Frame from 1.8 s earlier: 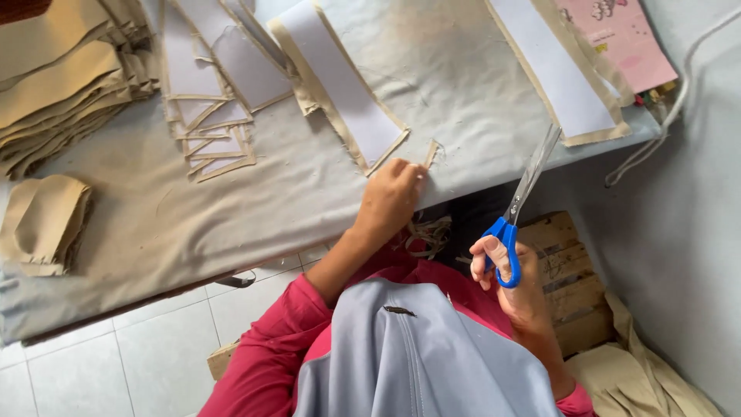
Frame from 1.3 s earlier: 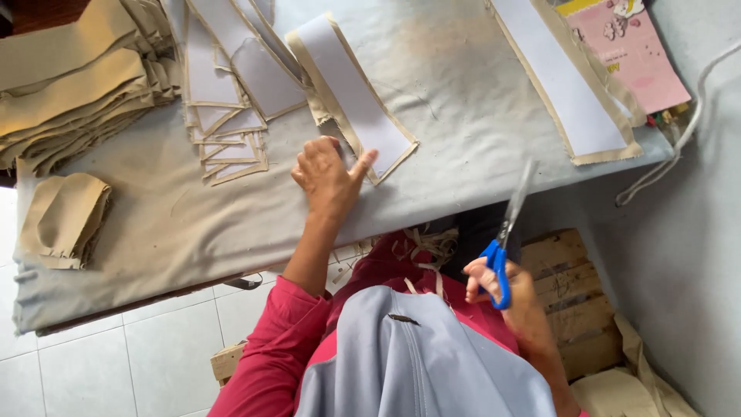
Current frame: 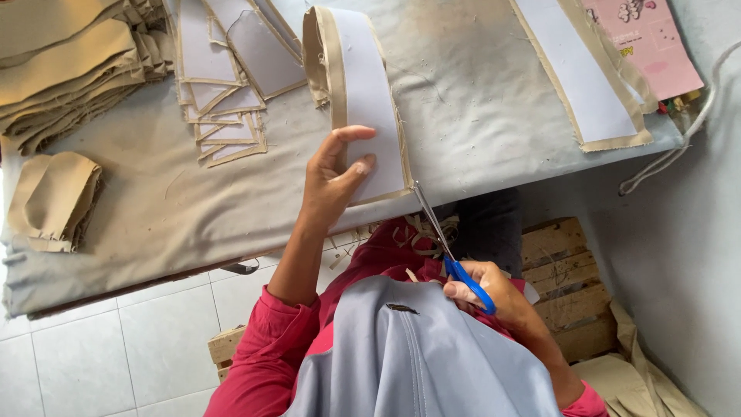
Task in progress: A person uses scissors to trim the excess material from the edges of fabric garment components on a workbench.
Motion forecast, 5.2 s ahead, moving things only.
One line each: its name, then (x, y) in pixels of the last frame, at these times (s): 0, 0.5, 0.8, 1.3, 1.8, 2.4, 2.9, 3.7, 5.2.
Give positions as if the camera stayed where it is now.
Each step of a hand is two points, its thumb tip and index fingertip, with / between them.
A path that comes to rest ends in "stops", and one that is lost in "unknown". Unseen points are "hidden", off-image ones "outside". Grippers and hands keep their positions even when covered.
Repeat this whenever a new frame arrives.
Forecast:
blue-handled scissors: (445, 246) (445, 247) (445, 240) (472, 214) (446, 224) (434, 230) (434, 235) (431, 217) (446, 194)
beige fabric strip with white interfacing: (360, 83) (360, 86) (366, 91) (371, 115) (378, 149) (384, 154) (385, 151) (389, 151) (418, 140)
left hand: (374, 161)/(369, 134) (373, 162)/(370, 132) (386, 173)/(378, 123) (398, 188)/(396, 162) (393, 160)/(385, 120) (408, 185)/(392, 130) (411, 181)/(393, 125) (414, 183)/(401, 126) (416, 147)/(408, 74)
right hand: (441, 288)/(451, 295) (441, 293)/(452, 297) (437, 281)/(442, 284) (450, 244)/(442, 249) (421, 267)/(429, 254) (412, 265)/(423, 274) (413, 265)/(429, 278) (397, 242)/(413, 258) (417, 225)/(429, 239)

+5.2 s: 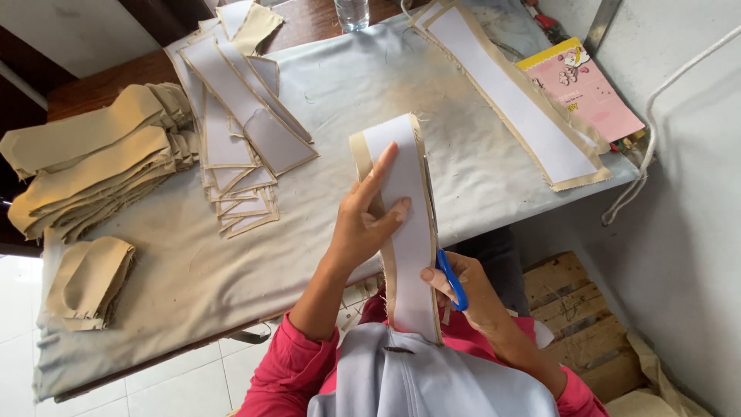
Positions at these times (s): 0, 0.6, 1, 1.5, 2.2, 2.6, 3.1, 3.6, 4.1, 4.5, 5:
blue-handled scissors: (439, 240) (442, 239) (439, 239) (435, 239) (496, 186) (483, 199) (567, 48) (526, 151) (556, 223) (546, 233) (462, 255)
beige fabric strip with white interfacing: (405, 197) (411, 203) (410, 203) (389, 177) (309, 213) (325, 211) (416, 156) (426, 165) (436, 159) (368, 117) (354, 153)
left hand: (406, 202)/(391, 148) (411, 223)/(404, 172) (410, 218)/(404, 176) (394, 202)/(359, 147) (311, 163)/(299, 129) (302, 160)/(281, 128) (287, 238)/(262, 219) (336, 199)/(338, 192) (382, 199)/(395, 170) (342, 152)/(346, 159) (380, 182)/(383, 186)
right hand: (417, 271)/(430, 283) (421, 269)/(432, 281) (420, 271)/(429, 288) (419, 274)/(426, 288) (463, 214)/(467, 206) (455, 250)/(445, 234) (542, 74)/(554, 93) (493, 182)/(491, 180) (519, 250)/(515, 250) (513, 256)/(510, 255) (447, 295)/(448, 287)

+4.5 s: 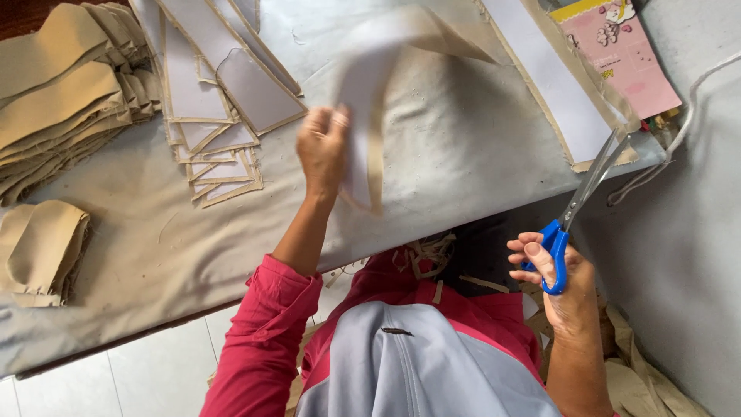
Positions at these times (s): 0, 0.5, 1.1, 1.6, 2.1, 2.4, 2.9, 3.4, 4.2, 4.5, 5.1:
blue-handled scissors: (567, 219) (469, 234) (512, 245) (512, 241) (517, 237) (529, 231) (537, 229) (452, 282) (475, 258) (506, 249) (485, 187)
beige fabric strip with white interfacing: (373, 64) (355, 110) (429, 120) (431, 143) (412, 172) (413, 170) (400, 156) (400, 150) (397, 153) (398, 147) (352, 181)
thin beige fabric scrap: hidden hidden hidden hidden hidden hidden (391, 194) (387, 238) hidden hidden hidden
left hand: (342, 108)/(345, 117) (386, 149)/(388, 153) (488, 170)/(499, 175) (512, 173)/(498, 167) (466, 245)/(455, 236) (426, 209)/(429, 205) (406, 215)/(400, 216) (400, 221)/(398, 222) (376, 257)/(386, 244) (427, 218)/(400, 208) (299, 186)/(311, 173)
right hand: (528, 242)/(523, 237) (451, 276)/(451, 266) (483, 285)/(481, 272) (481, 278)/(477, 272) (484, 262)/(489, 268) (491, 261)/(497, 269) (502, 257)/(501, 264) (458, 319)/(463, 335) (470, 295)/(474, 310) (489, 285)/(486, 304) (438, 248)/(429, 214)

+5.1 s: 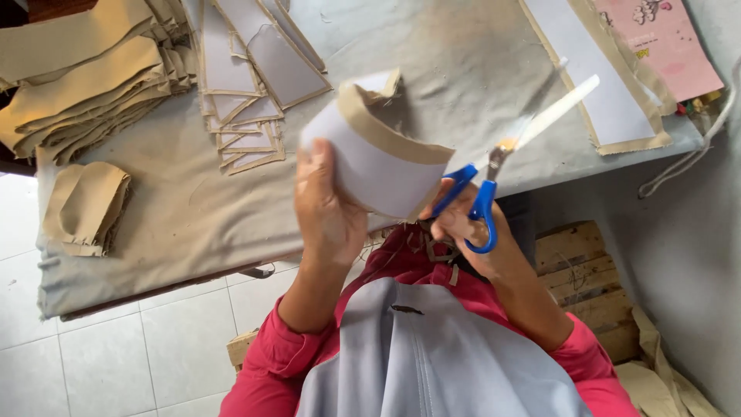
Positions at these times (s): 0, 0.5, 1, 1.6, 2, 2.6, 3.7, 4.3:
blue-handled scissors: (498, 156) (504, 142) (453, 220) (450, 221) (452, 216) (452, 217) (449, 223) (450, 224)
beige fabric strip with white interfacing: (365, 145) (371, 199) (339, 180) (356, 180) (362, 180) (358, 176) (360, 183) (365, 190)
left hand: (313, 145)/(326, 134) (332, 153)/(364, 138) (401, 148)/(411, 138) (401, 164)/(409, 155) (401, 163)/(416, 153) (403, 154)/(418, 146) (401, 168)/(414, 161) (409, 182)/(418, 174)
right hand: (446, 217)/(440, 184) (461, 197)/(461, 182) (433, 261)/(438, 257) (433, 261)/(437, 264) (436, 253)/(443, 264) (434, 255)/(446, 270) (427, 257)/(441, 278) (427, 252)/(439, 275)

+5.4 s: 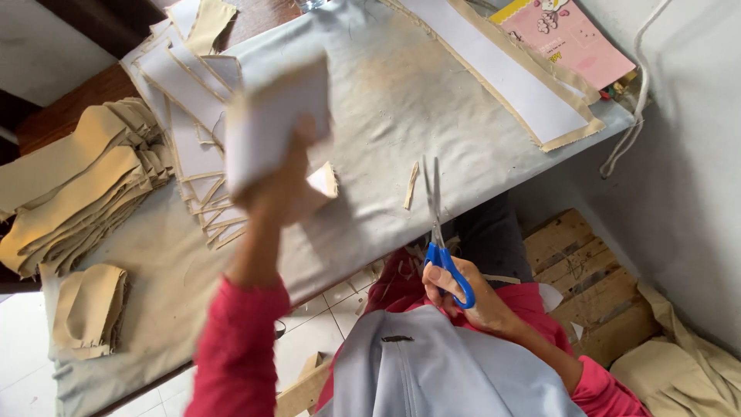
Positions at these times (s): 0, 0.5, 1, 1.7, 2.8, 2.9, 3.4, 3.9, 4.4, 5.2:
blue-handled scissors: (437, 233) (447, 237) (438, 258) (444, 229) (442, 228) (442, 228) (441, 237) (435, 251) (436, 253) (441, 255)
beige fabric strip with white interfacing: (272, 139) (357, 125) (340, 153) (359, 159) (360, 159) (361, 159) (359, 152) (359, 141) (364, 145) (378, 144)
left hand: (306, 143)/(316, 137) (387, 171)/(387, 163) (363, 193)/(366, 178) (389, 206)/(419, 187) (392, 215)/(430, 201) (392, 215)/(429, 202) (373, 202)/(368, 182) (370, 197)/(383, 186) (374, 200)/(388, 187) (389, 212)/(398, 204)
right hand: (427, 266)/(424, 284) (436, 276)/(439, 286) (434, 298)/(437, 307) (431, 262)/(431, 285) (432, 262)/(435, 285) (431, 262)/(434, 285) (428, 272)/(440, 297) (432, 296)/(443, 302) (433, 295)/(444, 306) (435, 296)/(450, 307)

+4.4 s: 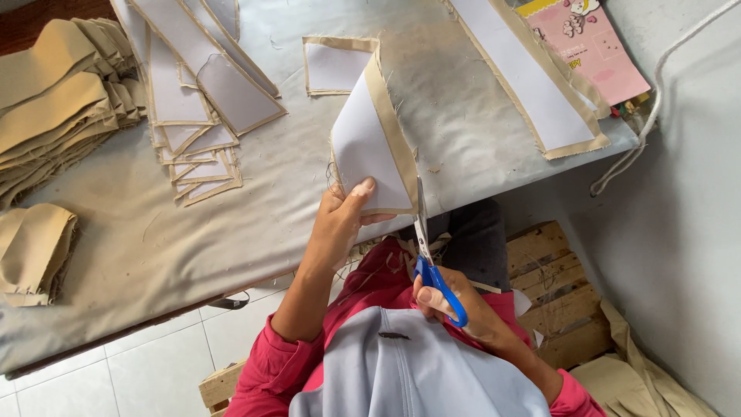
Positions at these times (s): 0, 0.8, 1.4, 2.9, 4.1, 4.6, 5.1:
blue-handled scissors: (424, 248) (429, 251) (432, 250) (431, 263) (435, 263) (426, 258) (429, 256)
beige fabric strip with white interfacing: (368, 122) (383, 123) (383, 124) (387, 140) (390, 153) (387, 148) (389, 163)
left hand: (370, 183)/(385, 172) (383, 198)/(393, 191) (387, 202)/(401, 196) (386, 212)/(381, 159) (406, 230)/(402, 174) (394, 210)/(395, 183) (403, 231)/(398, 175)
right hand: (415, 291)/(424, 303) (416, 292)/(429, 305) (417, 288)/(429, 308) (415, 296)/(441, 314) (417, 287)/(423, 316) stops

